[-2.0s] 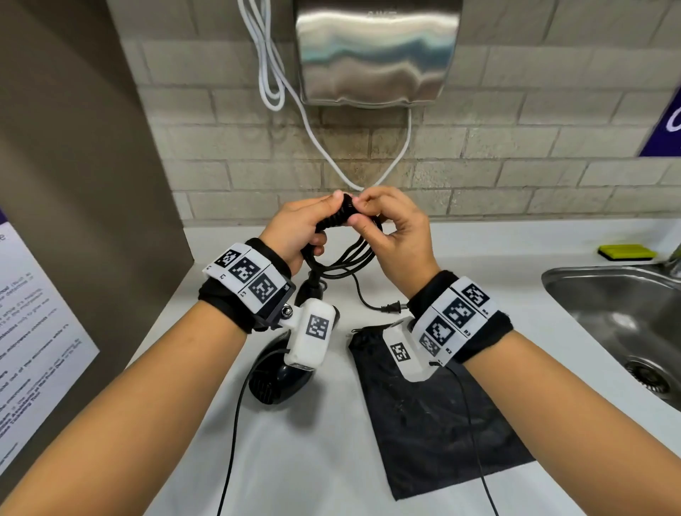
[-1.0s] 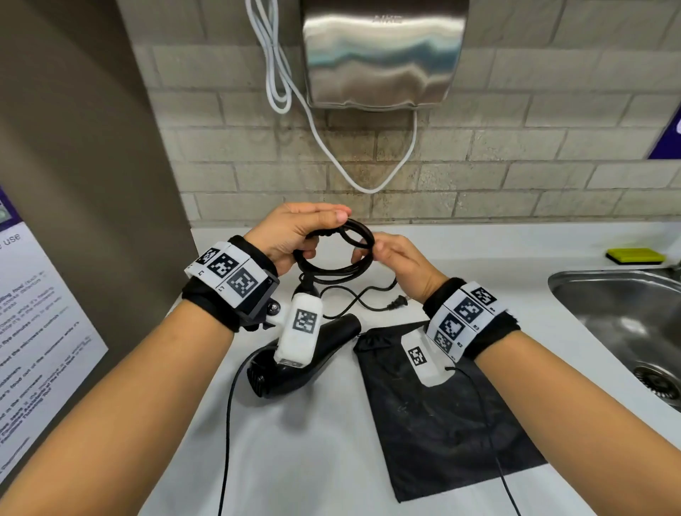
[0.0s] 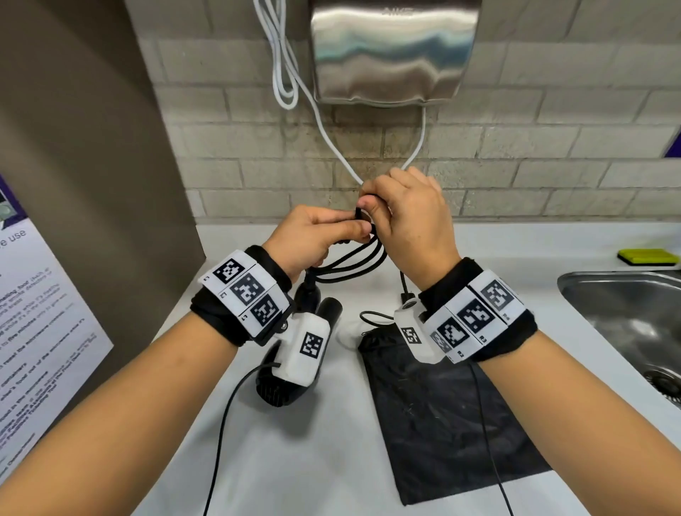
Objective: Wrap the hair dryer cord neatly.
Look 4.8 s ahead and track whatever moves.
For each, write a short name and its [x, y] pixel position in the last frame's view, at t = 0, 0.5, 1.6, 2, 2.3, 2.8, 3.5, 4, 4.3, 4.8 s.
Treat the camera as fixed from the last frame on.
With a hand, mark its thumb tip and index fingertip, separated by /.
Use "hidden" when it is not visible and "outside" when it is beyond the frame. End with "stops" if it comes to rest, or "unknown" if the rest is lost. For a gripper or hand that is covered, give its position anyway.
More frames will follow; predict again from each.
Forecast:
left hand: [365, 223]/[371, 217] [355, 206]/[366, 207] [343, 193]/[360, 190] [350, 196]/[358, 203] [352, 204]/[356, 207] [370, 210]/[372, 208] [355, 198]/[361, 206] [353, 189]/[359, 202] [361, 198]/[367, 201] [364, 216]/[370, 200]
right hand: [362, 192]/[362, 197] [363, 214]/[373, 210] [366, 200]/[358, 211] [359, 235]/[347, 222] [391, 227]/[378, 230] [404, 308]/[397, 295] [400, 250]/[396, 242] [368, 250]/[362, 237] [357, 244]/[382, 225] [365, 226]/[366, 212]

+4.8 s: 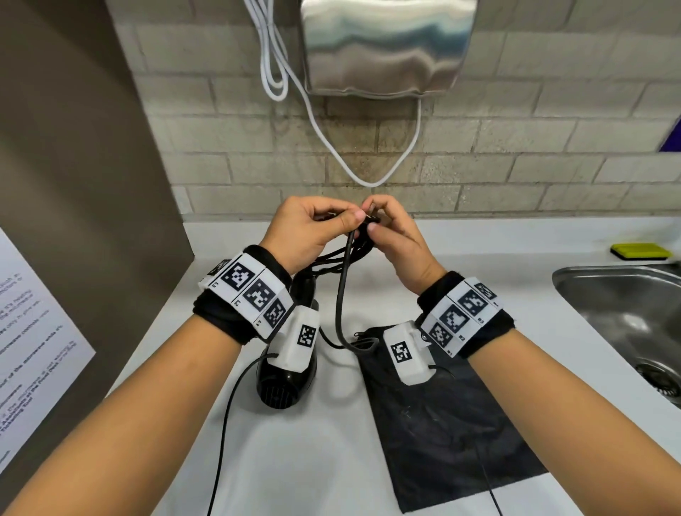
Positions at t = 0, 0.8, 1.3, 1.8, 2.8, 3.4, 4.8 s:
black hair dryer with power cord: [303, 289] [294, 297] [310, 296] [304, 295] [312, 298] [319, 300] [296, 288]
left hand: [359, 216]/[366, 198] [317, 210]/[326, 210] [350, 221]/[360, 215] [324, 203]/[335, 215] [344, 218]/[348, 219] [367, 231]/[368, 233] [338, 199]/[349, 204]
right hand: [360, 226]/[362, 211] [446, 291]/[455, 310] [356, 258]/[338, 232] [422, 266]/[412, 268] [387, 263]/[374, 269] [379, 246]/[369, 250] [363, 247]/[361, 255]

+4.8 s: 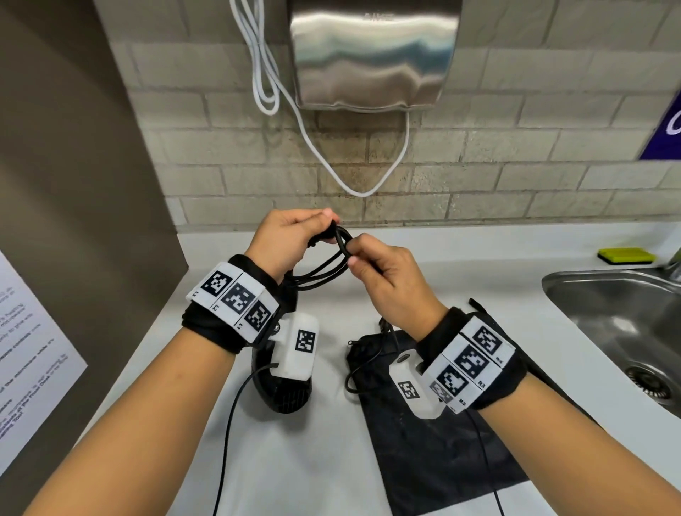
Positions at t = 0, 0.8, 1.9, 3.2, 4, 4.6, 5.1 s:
black hair dryer with power cord: [287, 297] [298, 300] [304, 303] [309, 310] [314, 312] [314, 316] [307, 312]
left hand: [327, 210]/[338, 215] [335, 229]/[340, 221] [332, 215]/[338, 218] [332, 227]/[339, 227] [338, 230]/[347, 233] [345, 235]/[352, 236] [353, 238]/[355, 236]
right hand: [352, 256]/[351, 264] [396, 306]/[384, 310] [351, 275]/[345, 254] [417, 316]/[424, 323] [395, 266]/[391, 261] [363, 303]/[346, 288] [392, 250]/[356, 231]

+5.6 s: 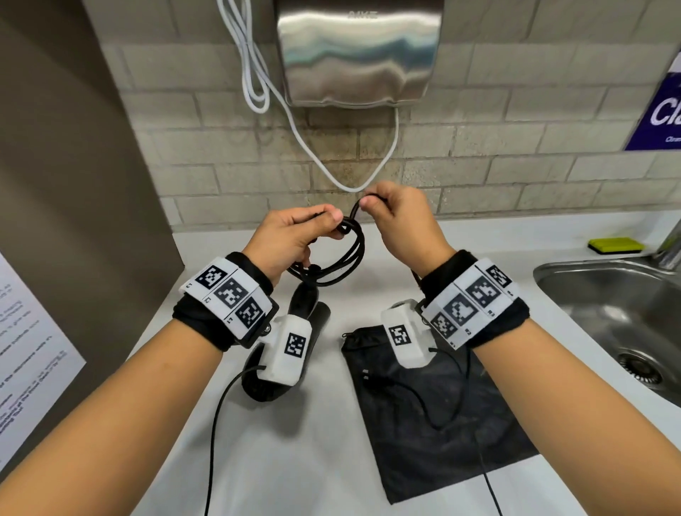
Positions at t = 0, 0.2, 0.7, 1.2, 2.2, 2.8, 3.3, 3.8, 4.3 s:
black hair dryer with power cord: [304, 299] [300, 298] [287, 293] [283, 295] [297, 298] [284, 288] [298, 296] [294, 302] [286, 295]
left hand: [338, 211]/[343, 211] [350, 222]/[346, 219] [336, 227]/[347, 207] [339, 227]/[340, 204] [343, 230]/[347, 210] [320, 210]/[323, 198] [341, 228]/[343, 205] [334, 243]/[335, 210] [297, 218]/[304, 201]
right hand: [362, 196]/[357, 206] [358, 191]/[353, 202] [358, 213]/[342, 214] [382, 297]/[375, 312] [390, 274]/[381, 269] [338, 254]/[336, 245] [336, 231]/[340, 192] [345, 232]/[351, 223] [454, 281]/[450, 280]

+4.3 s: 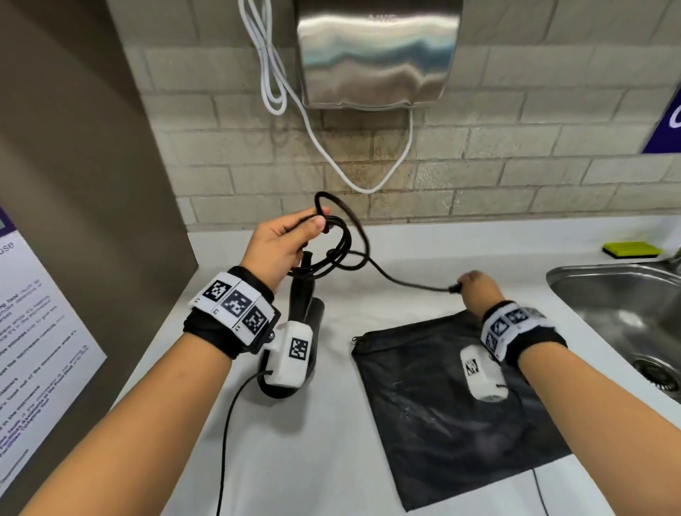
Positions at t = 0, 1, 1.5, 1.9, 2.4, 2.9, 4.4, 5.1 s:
black hair dryer with power cord: [301, 295] [322, 299] [325, 299] [320, 296] [317, 297] [313, 297] [305, 292] [304, 288]
left hand: [316, 219]/[323, 202] [344, 219]/[357, 215] [358, 222]/[368, 218] [350, 213]/[363, 206] [359, 217]/[362, 216] [344, 215]/[352, 216] [324, 207]/[333, 213] [319, 195]/[328, 204]
right hand: [467, 283]/[463, 282] [376, 266]/[368, 266] [399, 242]/[389, 234] [367, 228]/[366, 223] [344, 244]/[359, 229] [340, 307]/[334, 297] [395, 215]/[398, 208] [338, 245]/[343, 243]

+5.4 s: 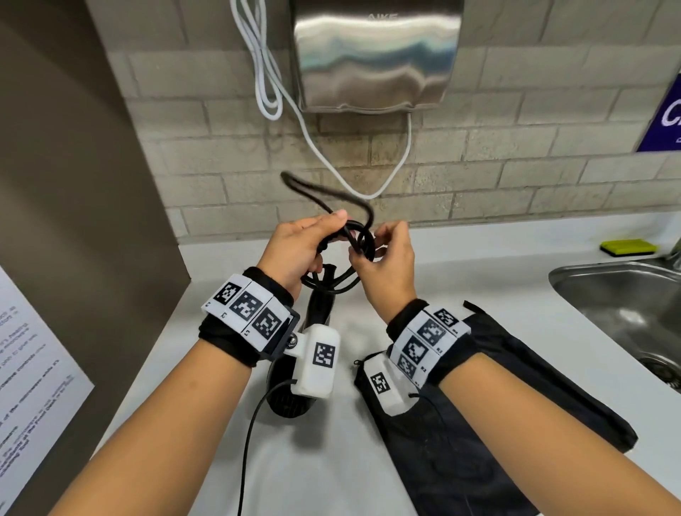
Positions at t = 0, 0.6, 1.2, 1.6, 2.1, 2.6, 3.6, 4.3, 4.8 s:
left hand: [340, 213]/[350, 220] [343, 215]/[353, 229] [361, 216]/[360, 235] [354, 226]/[355, 246] [347, 212]/[355, 225] [349, 214]/[362, 228] [334, 212]/[341, 227] [348, 219]/[354, 235] [332, 212]/[343, 220]
right hand: [353, 249]/[370, 235] [393, 249]/[384, 262] [403, 294]/[389, 294] [330, 246]/[336, 238] [388, 227]/[391, 235] [360, 284]/[363, 244] [408, 265]/[403, 259] [364, 252]/[340, 232] [383, 213]/[371, 213]

